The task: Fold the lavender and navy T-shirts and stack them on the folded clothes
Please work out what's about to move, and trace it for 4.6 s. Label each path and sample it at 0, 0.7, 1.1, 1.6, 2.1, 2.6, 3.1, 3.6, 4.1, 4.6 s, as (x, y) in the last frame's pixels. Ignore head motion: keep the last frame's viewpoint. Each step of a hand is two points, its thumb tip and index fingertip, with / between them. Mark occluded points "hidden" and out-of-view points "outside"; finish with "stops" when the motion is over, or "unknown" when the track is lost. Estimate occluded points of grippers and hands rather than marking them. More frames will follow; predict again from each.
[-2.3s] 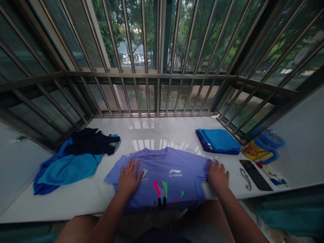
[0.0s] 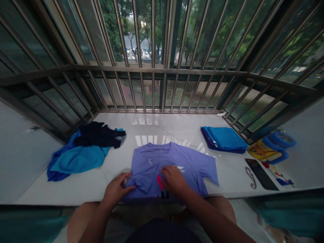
lavender printed T-shirt: (162, 173) (163, 175) (159, 172) (159, 168) (159, 168) (162, 167) (158, 166) stops
left hand: (134, 184)/(132, 173) (127, 185)/(132, 179) (121, 167)/(122, 167) (138, 156)/(140, 152) (141, 147)/(138, 139) (147, 144)/(146, 141) (175, 132)/(175, 135) (178, 142)/(176, 134) (189, 159)/(187, 150) (189, 172)/(191, 173)
right hand: (160, 179)/(159, 171) (145, 189)/(142, 182) (167, 161)/(169, 150) (166, 151)/(167, 142) (170, 144)/(170, 138) (204, 150)/(208, 151) (179, 173)/(176, 170) (198, 167)/(195, 164) (198, 164)/(195, 161) (203, 162)/(200, 160)

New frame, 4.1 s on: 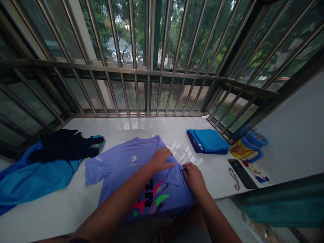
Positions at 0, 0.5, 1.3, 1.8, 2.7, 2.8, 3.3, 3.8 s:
lavender printed T-shirt: (143, 175) (143, 178) (148, 179) (150, 178) stops
left hand: (175, 166)/(173, 156) (175, 181)/(178, 182) (99, 180)/(92, 180) (114, 164)/(113, 162) (117, 182)/(120, 178) (112, 183)/(117, 182) (104, 185)/(113, 182) (137, 166)/(137, 156)
right hand: (185, 170)/(182, 167) (189, 167)/(186, 166) (183, 171)/(180, 165) (150, 188)/(146, 182) (139, 184)/(136, 182) (138, 190)/(136, 188) (149, 172)/(149, 167) (152, 171)/(152, 166)

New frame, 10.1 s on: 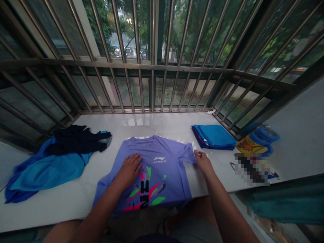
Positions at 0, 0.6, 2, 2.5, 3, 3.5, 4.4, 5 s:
left hand: (141, 165)/(143, 158) (162, 149)/(163, 141) (157, 142)/(155, 134) (159, 146)/(160, 142) (173, 165)/(173, 157) (178, 190)/(178, 184) (158, 151)/(158, 145) (158, 141)/(159, 137)
right hand: (193, 149)/(194, 152) (187, 151)/(189, 153) (174, 184)/(169, 183) (192, 163)/(190, 165) (184, 164)/(181, 164) (188, 165)/(185, 164) (175, 164)/(175, 159) (161, 174)/(162, 173)

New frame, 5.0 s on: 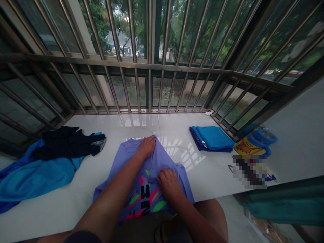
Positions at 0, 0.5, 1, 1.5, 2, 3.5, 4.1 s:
lavender printed T-shirt: (144, 178) (145, 178) (144, 179) (144, 179) (146, 179) (144, 178) (142, 188)
left hand: (154, 143)/(156, 139) (145, 139)/(147, 134) (109, 166)/(113, 163) (110, 171)/(115, 163) (133, 150)/(134, 141) (132, 141)/(128, 141) (112, 195)/(118, 194)
right hand: (158, 179)/(158, 178) (159, 179)/(158, 178) (138, 173)/(141, 170) (142, 181)/(141, 180) (142, 180)/(144, 178) (153, 137)/(155, 138) (167, 183)/(165, 182)

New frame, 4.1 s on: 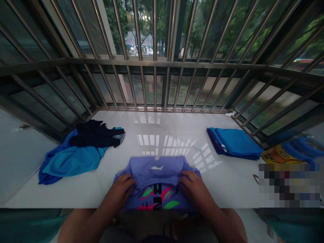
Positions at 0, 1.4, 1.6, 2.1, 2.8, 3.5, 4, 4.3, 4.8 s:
lavender printed T-shirt: (157, 184) (161, 171) (160, 172) (160, 158) (159, 171) (160, 177) (160, 177) (160, 179) (164, 173)
left hand: (131, 185)/(136, 185) (150, 134)/(150, 129) (146, 133)/(144, 131) (141, 121)/(142, 120) (122, 202)/(126, 187) (131, 176)/(129, 169) (128, 194)/(128, 185) (109, 212)/(127, 200) (124, 197)/(136, 189)
right hand: (183, 183)/(180, 182) (173, 135)/(173, 131) (178, 135)/(178, 130) (183, 124)/(182, 122) (191, 195)/(187, 182) (196, 166)/(197, 167) (196, 176)/(194, 170) (203, 205)/(189, 188) (207, 185)/(193, 178)

